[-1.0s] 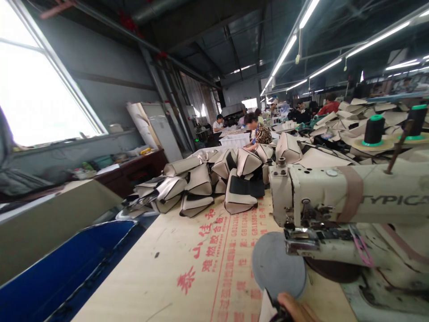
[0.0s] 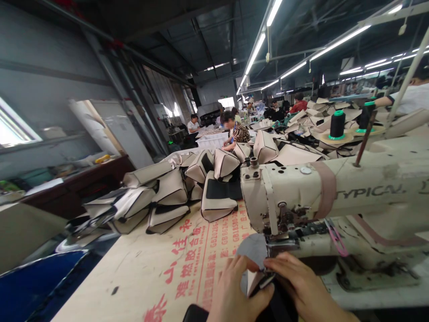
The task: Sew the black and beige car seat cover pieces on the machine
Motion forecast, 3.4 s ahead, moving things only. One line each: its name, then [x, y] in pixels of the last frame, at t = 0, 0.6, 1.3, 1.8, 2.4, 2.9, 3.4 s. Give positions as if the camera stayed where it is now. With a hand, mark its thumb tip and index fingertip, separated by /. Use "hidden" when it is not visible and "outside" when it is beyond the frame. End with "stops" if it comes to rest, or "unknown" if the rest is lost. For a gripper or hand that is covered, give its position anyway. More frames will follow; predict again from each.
black and beige fabric piece with buckle: [269, 297] [270, 311] outside [268, 319] outside outside [275, 315]
left hand: [266, 287]/[262, 276] [267, 293]/[265, 274] [262, 300]/[265, 291] [273, 282]/[262, 303] [270, 278]/[265, 295] [258, 297]/[274, 288] [260, 282]/[268, 283]
right hand: [285, 282]/[263, 267] [275, 282]/[263, 284] [270, 300]/[266, 292] [274, 314]/outside [279, 291]/[283, 296] [274, 286]/[277, 291] [274, 277]/[273, 285]

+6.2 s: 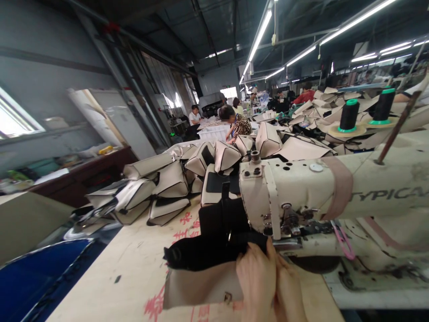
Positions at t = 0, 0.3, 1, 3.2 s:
left hand: [265, 241]/[255, 249] [258, 243]/[261, 253] [256, 241]/[260, 244] [257, 238]/[258, 237]

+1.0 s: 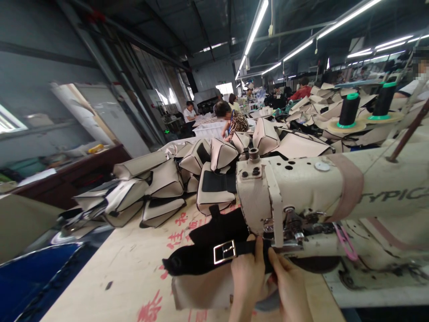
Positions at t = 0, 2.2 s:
right hand: [270, 253]/[265, 258] [317, 272]/[312, 283]

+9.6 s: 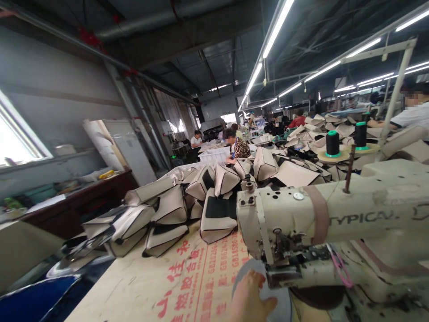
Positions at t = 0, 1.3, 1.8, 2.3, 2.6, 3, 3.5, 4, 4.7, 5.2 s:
left hand: [264, 300]/[267, 290] [250, 291]/[240, 269] [259, 294]/[245, 268] unknown

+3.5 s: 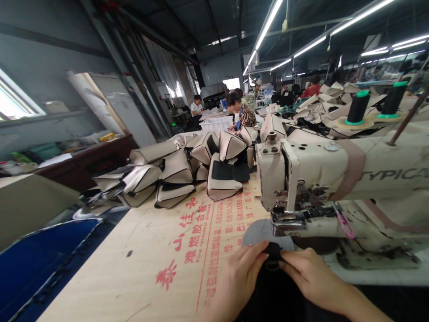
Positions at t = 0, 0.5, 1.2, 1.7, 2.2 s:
black and beige fabric piece with buckle: [273, 293] [272, 289] [271, 278] [274, 274] [271, 269]
left hand: [262, 260]/[269, 246] [256, 270]/[276, 255] [264, 259]/[266, 261] [263, 256]/[276, 251] [261, 245]/[273, 246]
right hand: [280, 264]/[280, 275] [282, 264]/[278, 273] [289, 260]/[271, 254] [283, 255]/[271, 254] [281, 250]/[270, 236]

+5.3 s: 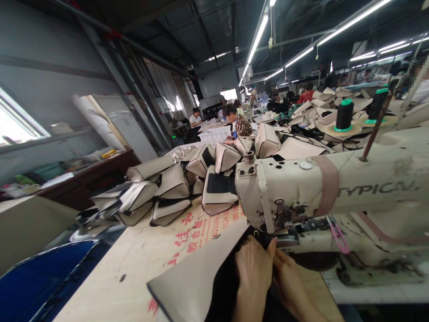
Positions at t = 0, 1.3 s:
left hand: [271, 239]/[256, 247] [261, 238]/[255, 250]

